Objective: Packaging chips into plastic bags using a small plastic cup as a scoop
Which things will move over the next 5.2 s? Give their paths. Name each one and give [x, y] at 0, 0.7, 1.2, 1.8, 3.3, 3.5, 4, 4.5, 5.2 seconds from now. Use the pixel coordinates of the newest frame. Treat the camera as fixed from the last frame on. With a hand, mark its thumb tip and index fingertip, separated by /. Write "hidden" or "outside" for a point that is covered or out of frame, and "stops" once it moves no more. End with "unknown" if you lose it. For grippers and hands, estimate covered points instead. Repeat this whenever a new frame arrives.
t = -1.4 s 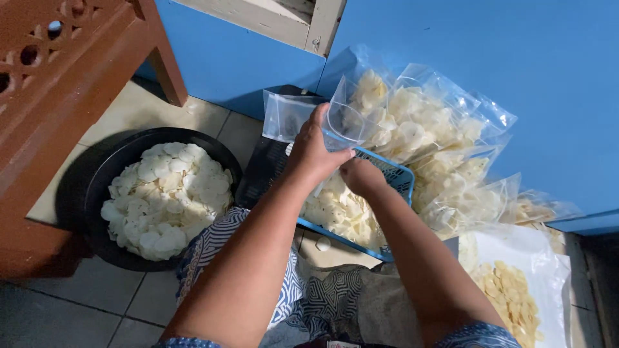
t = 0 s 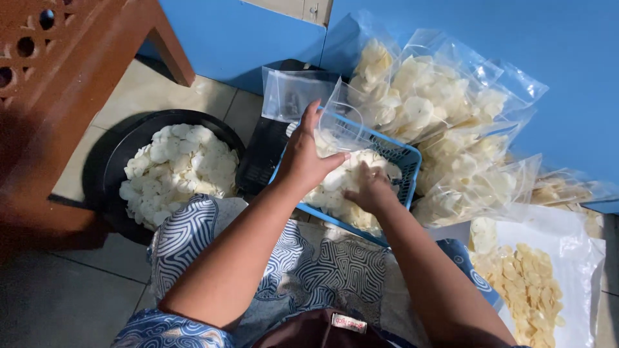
clear plastic bag with small cup in its mouth: [339, 126] [348, 130] [350, 133] [349, 134] [347, 131] [345, 131] [346, 131] [355, 140] [334, 115]
round white chip: hidden hidden hidden hidden hidden hidden [382, 163] [393, 118] hidden
left hand: [346, 159]/[317, 102] [353, 163]/[328, 104] [352, 169]/[329, 110] [351, 168]/[327, 110] [358, 166]/[331, 116] [355, 164]/[329, 114] [352, 165]/[330, 114] [351, 174]/[337, 123] [341, 151]/[316, 95]
right hand: [343, 194]/[365, 164] [378, 169]/[388, 159] [391, 159]/[396, 170] [362, 172]/[375, 171] [373, 173]/[384, 159] [372, 175]/[384, 161] [393, 155]/[394, 154] [409, 121]/[415, 120] [349, 171]/[349, 154]

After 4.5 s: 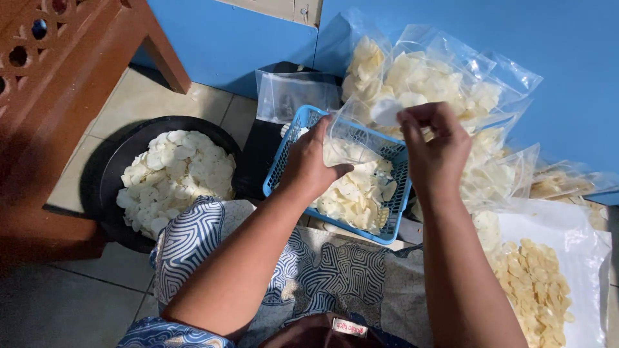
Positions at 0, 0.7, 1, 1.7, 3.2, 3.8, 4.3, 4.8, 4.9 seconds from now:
clear plastic bag with small cup in its mouth: [350, 137] [327, 112] [319, 109] [335, 124] [330, 122] [331, 123] [341, 130] stops
left hand: [347, 172]/[331, 120] [336, 148]/[308, 94] [329, 145]/[298, 91] [341, 160]/[319, 104] [335, 155]/[312, 102] [334, 156]/[314, 103] [339, 160]/[320, 108] stops
right hand: [402, 115]/[407, 113] [347, 168]/[346, 151] [329, 171]/[330, 152] [406, 112]/[409, 108] [368, 163]/[370, 157] [365, 167]/[365, 147] [411, 101]/[416, 98] [382, 137]/[381, 133] [359, 156]/[364, 148]

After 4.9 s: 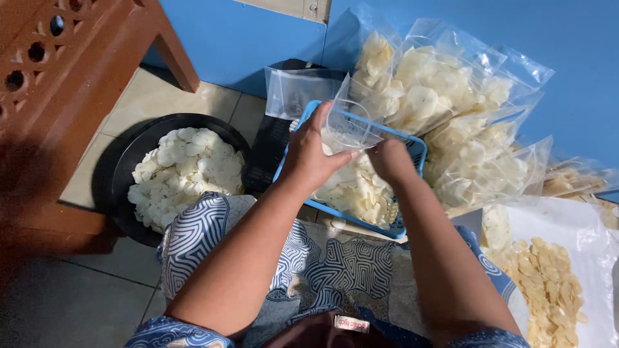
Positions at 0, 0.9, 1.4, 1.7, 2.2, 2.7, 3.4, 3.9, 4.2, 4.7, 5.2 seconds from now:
clear plastic bag with small cup in its mouth: [348, 124] [345, 123] [359, 131] [350, 124] [343, 117] [340, 114] [343, 119] [360, 133] [357, 123] [351, 121] [349, 118]
round white chip: hidden [396, 129] [380, 111] hidden hidden hidden hidden hidden hidden hidden hidden
round white chip: hidden hidden hidden hidden hidden [358, 160] [385, 136] hidden hidden hidden hidden
left hand: [352, 156]/[331, 105] [348, 156]/[327, 104] [358, 165]/[340, 113] [355, 155]/[333, 105] [349, 151]/[327, 99] [345, 149]/[322, 97] [348, 154]/[326, 102] [364, 170]/[347, 116] [360, 156]/[340, 103] [355, 153]/[335, 100] [355, 151]/[333, 99]
right hand: [368, 154]/[372, 146] [404, 129]/[402, 126] [395, 108]/[394, 98] [409, 109]/[397, 105] [346, 178]/[362, 162] [371, 171]/[370, 154] [393, 129]/[390, 121] [409, 108]/[402, 97] [399, 185]/[400, 192] [377, 176]/[361, 163] [348, 200]/[364, 183]

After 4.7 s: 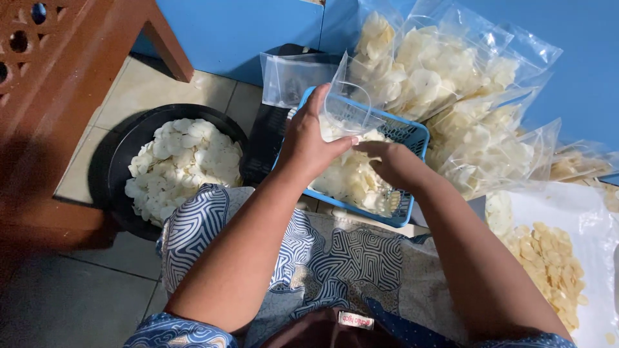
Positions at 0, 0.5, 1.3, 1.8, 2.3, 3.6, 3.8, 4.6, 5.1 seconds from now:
clear plastic bag with small cup in its mouth: [346, 107] [345, 105] [341, 99] [348, 110] [352, 116] [340, 107] [345, 111] [339, 100] [336, 98]
round white chip: hidden hidden hidden hidden hidden [391, 124] [414, 99] hidden hidden
left hand: [352, 141]/[329, 86] [351, 139]/[327, 85] [348, 136]/[323, 82] [353, 147]/[331, 90] [358, 151]/[335, 95] [345, 142]/[321, 88] [349, 148]/[327, 94] [349, 139]/[320, 84] [345, 137]/[316, 82]
right hand: [375, 164]/[359, 151] [347, 190]/[362, 172] [381, 188]/[376, 182] [413, 109]/[415, 101] [412, 84]/[412, 74] [403, 115]/[402, 106] [422, 88]/[436, 75] [364, 153]/[359, 145] [356, 153]/[355, 151]

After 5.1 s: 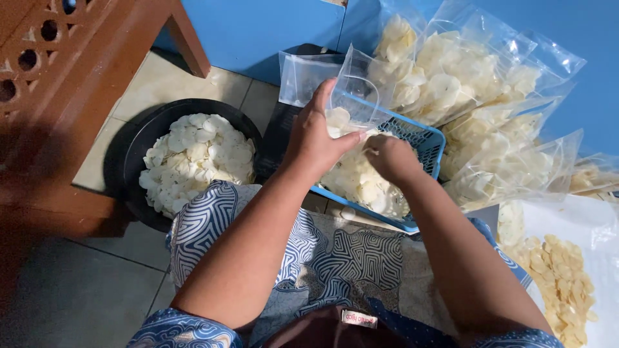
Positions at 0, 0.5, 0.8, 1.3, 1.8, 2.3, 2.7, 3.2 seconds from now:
clear plastic bag with small cup in its mouth: [354, 98] [363, 112] [376, 122] [364, 107] [360, 108] [372, 121] [370, 119] [368, 112]
round white chip: hidden [440, 90] [402, 109] hidden hidden hidden hidden hidden
left hand: [360, 138]/[334, 81] [365, 148]/[345, 93] [374, 162]/[359, 104] [369, 147]/[348, 89] [367, 146]/[345, 90] [370, 158]/[354, 102] [370, 154]/[355, 99] [370, 149]/[352, 93]
right hand: [369, 155]/[367, 152] [460, 83]/[465, 87] [429, 93]/[438, 88] [371, 185]/[382, 185] [372, 183]/[381, 176] [438, 99]/[440, 103] [408, 157]/[406, 156] [388, 207]/[387, 195]

